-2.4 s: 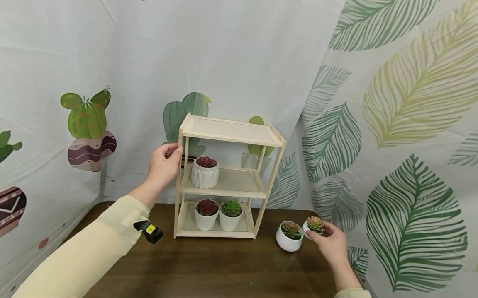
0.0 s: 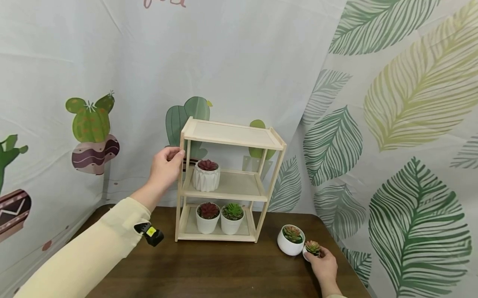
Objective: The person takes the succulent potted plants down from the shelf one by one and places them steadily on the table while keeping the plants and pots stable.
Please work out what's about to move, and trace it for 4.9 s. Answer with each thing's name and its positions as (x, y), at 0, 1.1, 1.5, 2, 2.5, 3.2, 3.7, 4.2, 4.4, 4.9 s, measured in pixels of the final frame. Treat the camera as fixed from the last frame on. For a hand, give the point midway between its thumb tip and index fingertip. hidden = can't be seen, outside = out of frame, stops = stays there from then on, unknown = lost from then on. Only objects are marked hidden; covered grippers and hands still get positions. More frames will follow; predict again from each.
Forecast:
left hand: (178, 149) (177, 149) (177, 151) (172, 157) (175, 173) (185, 184) (187, 183) (194, 180) (197, 178) (201, 172)
right hand: (307, 248) (305, 249) (310, 244) (312, 216) (298, 180) (283, 154) (278, 150) stops

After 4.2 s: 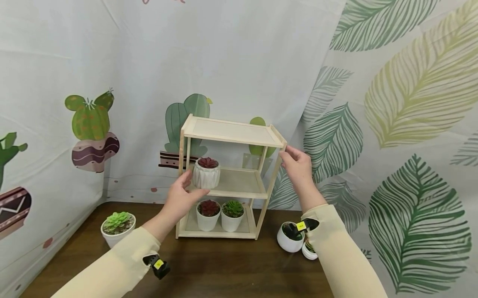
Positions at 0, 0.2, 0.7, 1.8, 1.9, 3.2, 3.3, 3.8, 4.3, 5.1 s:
left hand: (194, 178) (197, 176) (201, 169) (202, 165) stops

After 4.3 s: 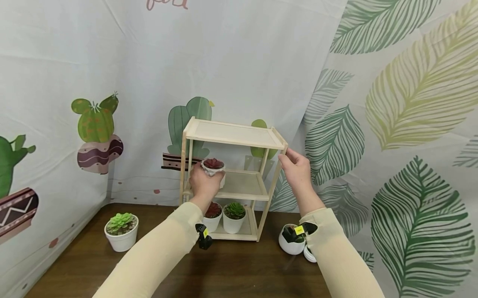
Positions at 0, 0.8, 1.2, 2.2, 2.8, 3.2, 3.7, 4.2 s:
ribbed white pot with red succulent: (213, 172) (213, 174) (211, 176) (181, 184) (161, 192) (154, 204) (153, 215) (152, 227)
left hand: (209, 166) (208, 167) (206, 168) (178, 178) (158, 186) (151, 198) (149, 210) (148, 221)

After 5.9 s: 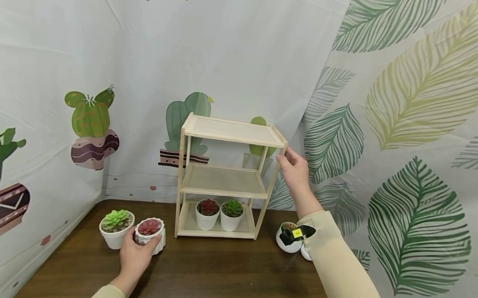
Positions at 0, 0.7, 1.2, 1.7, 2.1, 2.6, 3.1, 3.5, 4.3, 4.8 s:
left hand: (145, 230) (143, 231) (140, 225) (157, 210) (167, 179) (173, 159) (178, 153) stops
right hand: (275, 149) (275, 149) (276, 152) (274, 164) (271, 176) (256, 195) (242, 213) (234, 214) (228, 213) (226, 212)

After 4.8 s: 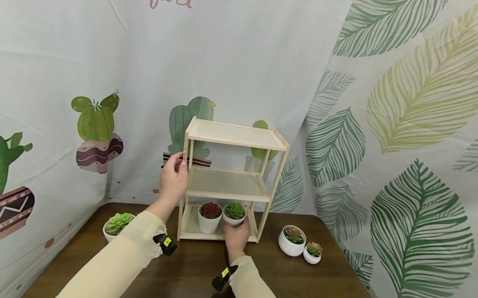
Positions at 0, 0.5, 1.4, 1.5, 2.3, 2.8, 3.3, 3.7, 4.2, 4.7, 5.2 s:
smooth white pot with green succulent: (235, 216) (234, 217) (234, 217) (233, 217) (242, 226) (269, 236) (292, 250) (302, 258) stops
right hand: (229, 215) (229, 217) (228, 217) (227, 216) (236, 228) (263, 238) (286, 249) (296, 259) (298, 261) (298, 260) (301, 254)

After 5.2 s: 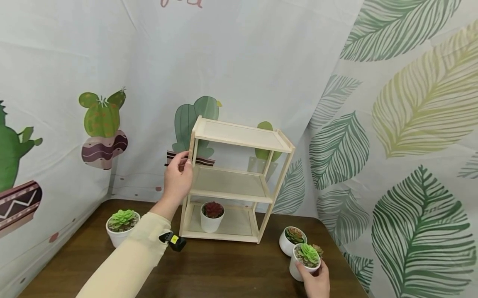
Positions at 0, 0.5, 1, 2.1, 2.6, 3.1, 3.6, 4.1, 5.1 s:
smooth white pot with red succulent: (212, 217) (212, 217) (212, 217) (212, 214) (212, 214) (212, 214) (213, 213) (213, 215) (186, 222)
left hand: (186, 155) (186, 161) (184, 190) (204, 214) (208, 213) (208, 213) (208, 212) (208, 213) (182, 219)
right hand: (302, 256) (309, 226) (292, 191) (281, 167) (281, 167) (281, 167) (280, 167) (278, 167) (275, 170)

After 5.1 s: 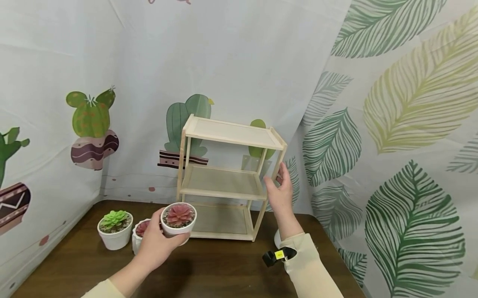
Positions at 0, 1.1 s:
smooth white pot with red succulent: (178, 222) (115, 248)
left hand: (175, 219) (111, 242)

